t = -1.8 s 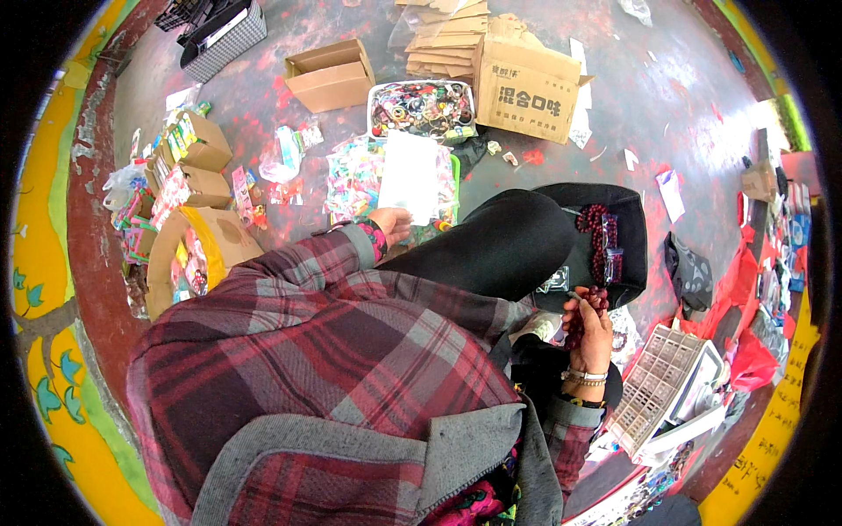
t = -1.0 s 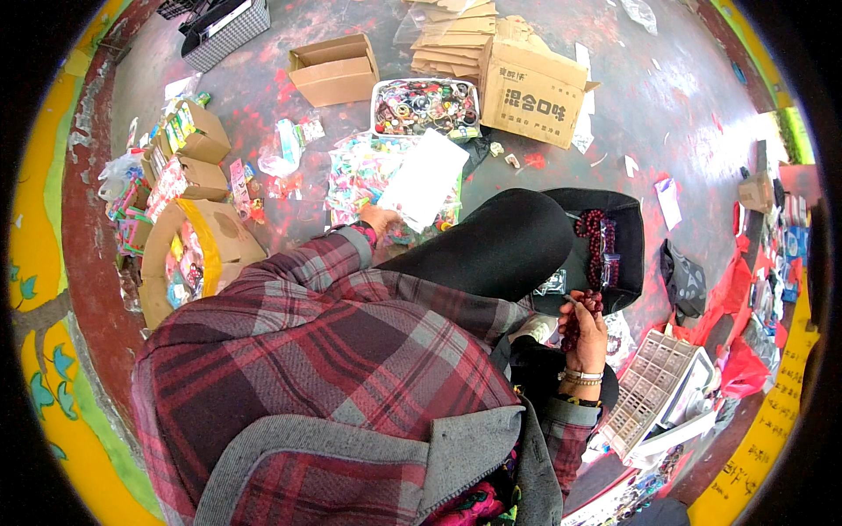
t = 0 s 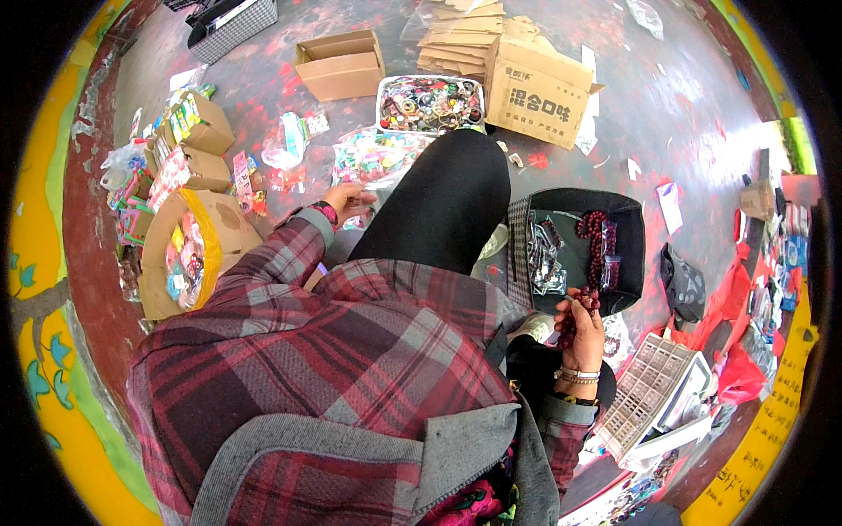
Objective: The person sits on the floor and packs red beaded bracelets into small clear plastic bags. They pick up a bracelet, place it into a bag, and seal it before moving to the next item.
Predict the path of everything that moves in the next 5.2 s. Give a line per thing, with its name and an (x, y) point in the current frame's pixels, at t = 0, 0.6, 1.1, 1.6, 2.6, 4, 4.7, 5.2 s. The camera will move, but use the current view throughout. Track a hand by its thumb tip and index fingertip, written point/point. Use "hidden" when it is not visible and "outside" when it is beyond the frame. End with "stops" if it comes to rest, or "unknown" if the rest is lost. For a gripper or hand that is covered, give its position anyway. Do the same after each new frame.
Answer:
red beaded bracelet: (576, 313) (574, 315) (602, 323) (597, 341) (602, 362) (592, 346) stops
small clear plastic bag: (379, 193) (319, 132) (545, 138) (584, 260) (606, 291) (595, 282) (579, 273) (574, 272)
stack of clear plastic bags: hidden hidden hidden hidden (402, 263) (338, 255) (429, 178) (432, 174)
left hand: (364, 196)/(366, 195) (310, 132)/(307, 135) (508, 99)/(508, 103) (553, 181)/(545, 186) (395, 254)/(387, 251) (321, 265)/(318, 261) (411, 196)/(415, 190) (416, 189)/(416, 199)
right hand: (577, 302)/(572, 292) (573, 304)/(570, 294) (607, 307)/(606, 302) (614, 320)/(620, 300) (616, 347)/(615, 339) (600, 329)/(602, 326) (595, 327)/(600, 318) (591, 324)/(596, 316)

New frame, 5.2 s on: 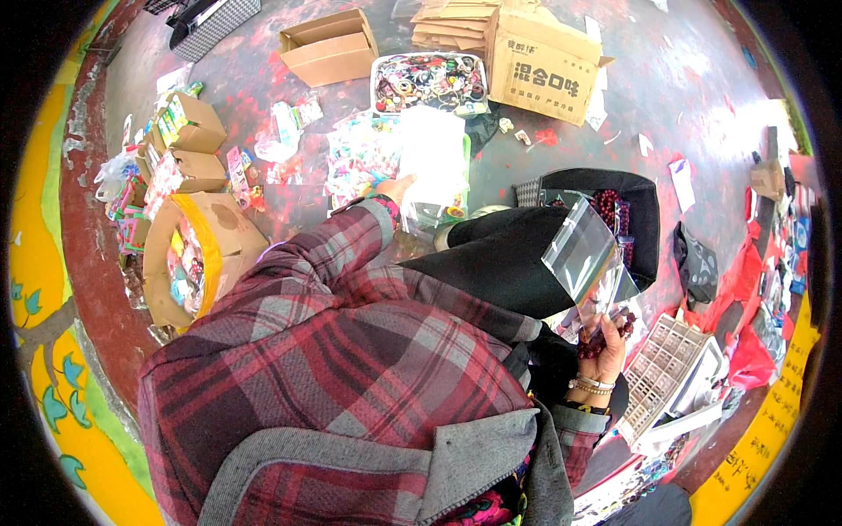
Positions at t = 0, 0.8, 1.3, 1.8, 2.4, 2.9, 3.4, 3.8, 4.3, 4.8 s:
red beaded bracelet: (604, 334) (602, 333) (602, 332) (603, 336) (611, 334) (637, 363) (632, 362) (667, 366) (666, 348) (648, 342)
small clear plastic bag: (588, 260) (584, 258) (583, 258) (583, 259) (588, 256) (654, 290) (670, 312) (695, 291) (695, 276) (637, 310)
stack of clear plastic bags: (432, 160) (430, 162) (430, 166) (437, 167) (478, 168) stops
left hand: (415, 174)/(417, 184) (407, 182)/(413, 184) (405, 158)/(421, 169) (411, 194)/(415, 190) (397, 188)/(398, 195) (628, 249)/(619, 235) (688, 274)/(688, 276) (678, 300)/(701, 293) (656, 301)/(686, 300) (645, 313)/(672, 283)
right hand: (606, 317)/(611, 307) (601, 317)/(609, 306) (602, 316)/(608, 307) (606, 316)/(611, 307) (613, 316)/(617, 312) (647, 350)/(649, 343) (645, 345)/(645, 347) (686, 351)/(682, 345) (678, 331)/(680, 330) (641, 341)/(648, 330)

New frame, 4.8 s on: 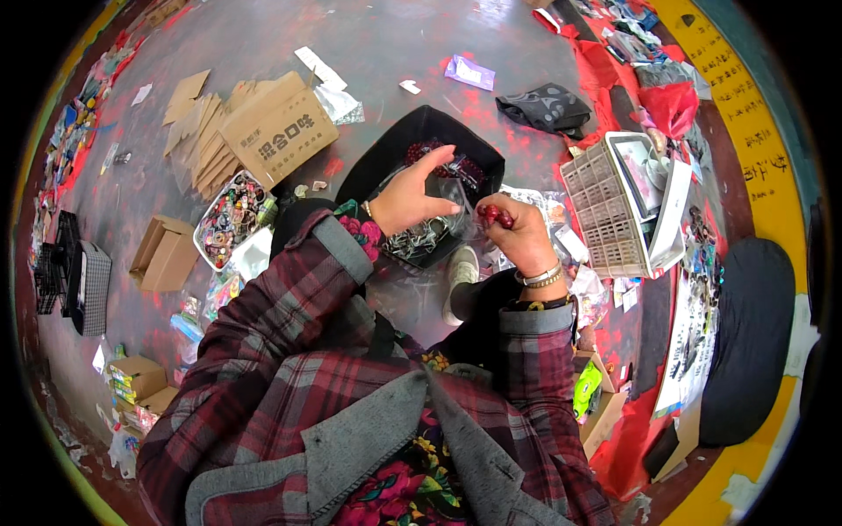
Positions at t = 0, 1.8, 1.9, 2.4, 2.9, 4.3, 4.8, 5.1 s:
red beaded bracelet: (495, 216) (473, 216) (469, 222) (475, 239) (485, 200) (490, 204) (466, 217) (470, 210)
small clear plastic bag: (450, 210) (450, 245) (449, 248) (441, 267) (453, 251) (451, 233) (458, 237) (454, 231)
left hand: (454, 205)/(455, 158) (449, 229)/(461, 224) (448, 230)/(459, 226) (434, 236)/(445, 238) (431, 214)/(441, 215) (437, 205)/(437, 205) (442, 207)/(447, 207) (443, 198)/(441, 204)
right hand: (488, 222)/(482, 209) (464, 228)/(468, 237) (461, 235)/(464, 241) (475, 262)/(469, 246) (512, 224)/(511, 192) (500, 203)/(500, 184) (473, 213)/(475, 201) (479, 212)/(482, 197)

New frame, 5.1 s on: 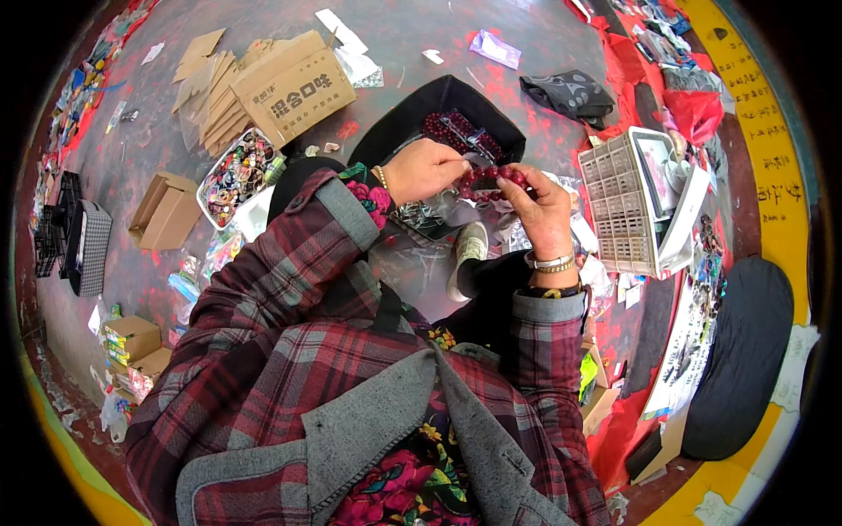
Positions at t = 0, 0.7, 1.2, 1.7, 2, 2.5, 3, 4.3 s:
red beaded bracelet: (492, 184) (480, 189) (467, 199) (476, 185) (485, 184) (475, 125) (474, 122) (523, 149)
small clear plastic bag: (474, 204) (473, 204) (479, 182) (476, 159) (477, 165) (458, 115) (468, 118) (516, 150)
left hand: (465, 169)/(462, 175) (469, 171)/(472, 175) (465, 145)/(479, 161) (438, 106)/(467, 120) (470, 151)/(483, 156) (436, 106)/(451, 104) (448, 117)/(459, 108) (469, 167)/(473, 178)
right hand: (502, 187)/(506, 172) (496, 188)/(500, 171) (543, 169)/(553, 150) (503, 178)/(495, 170) (518, 163)/(503, 167) (500, 163)/(498, 159) (513, 160)/(511, 157) (560, 149)/(565, 150)

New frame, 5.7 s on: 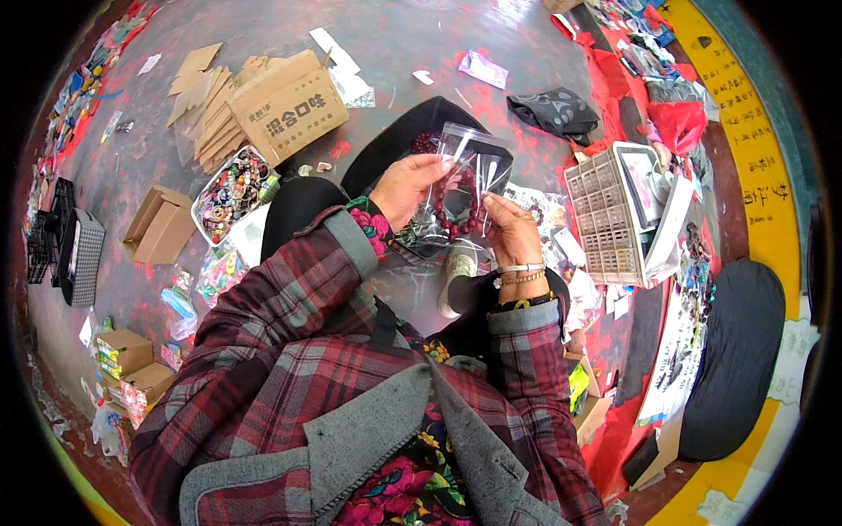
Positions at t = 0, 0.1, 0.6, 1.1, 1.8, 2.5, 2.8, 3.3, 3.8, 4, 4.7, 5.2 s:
red beaded bracelet: (457, 204) (457, 204) (453, 204) (446, 206) hidden hidden hidden (450, 209) (435, 198) (428, 193) (437, 198) (433, 198)
small clear plastic bag: (463, 184) (463, 186) (461, 186) (456, 187) (459, 215) (461, 219) (468, 217) (457, 203) (445, 178) (445, 184) stops
thin adhesive backing strip: hidden hidden hidden hidden hidden hidden (486, 199) (522, 185) (608, 240) (630, 303) hidden hidden
left hand: (446, 165)/(456, 164) (442, 164)/(453, 164) (436, 158)/(449, 151) (434, 152)/(448, 153) (463, 198)/(478, 193) (463, 203)/(473, 195) (459, 197)/(470, 194) (442, 172)/(457, 173) (418, 153)/(435, 155) (419, 157)/(435, 156) (425, 164)/(437, 164) (422, 165)/(434, 164)
right hand: (488, 201)/(482, 195) (489, 201)/(483, 195) (484, 202)/(476, 197) (491, 197)/(484, 192) (471, 198)/(471, 188) (475, 198)/(479, 201) (495, 192)/(497, 193) (559, 190)/(559, 192) (630, 242)/(627, 242) (641, 299)/(635, 302) (643, 339)/(645, 342) (660, 316)/(646, 323)

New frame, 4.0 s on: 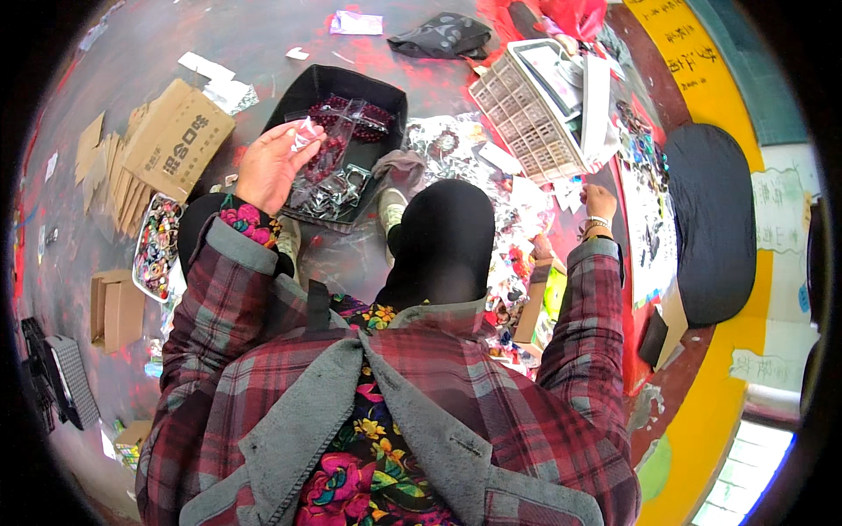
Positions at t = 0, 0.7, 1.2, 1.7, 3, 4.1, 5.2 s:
red beaded bracelet: (313, 160) (324, 162) (321, 163) (316, 167) (343, 157) (350, 163) (351, 163)
small clear plastic bag: (326, 145) (333, 152) (331, 150) (326, 152) (339, 145) (347, 145) (344, 154)
left hand: (290, 131)/(306, 123) (299, 135)/(312, 129) (296, 137)/(310, 130) (301, 135)/(316, 130) (298, 128)/(319, 122) (307, 129)/(318, 120) (296, 128)/(309, 117)
right hand: (587, 184)/(581, 189) (604, 223)/(608, 226) (613, 196)/(602, 207) (622, 207)/(628, 202) (369, 131)/(365, 114) (385, 123)/(379, 121) (394, 122)/(381, 119)

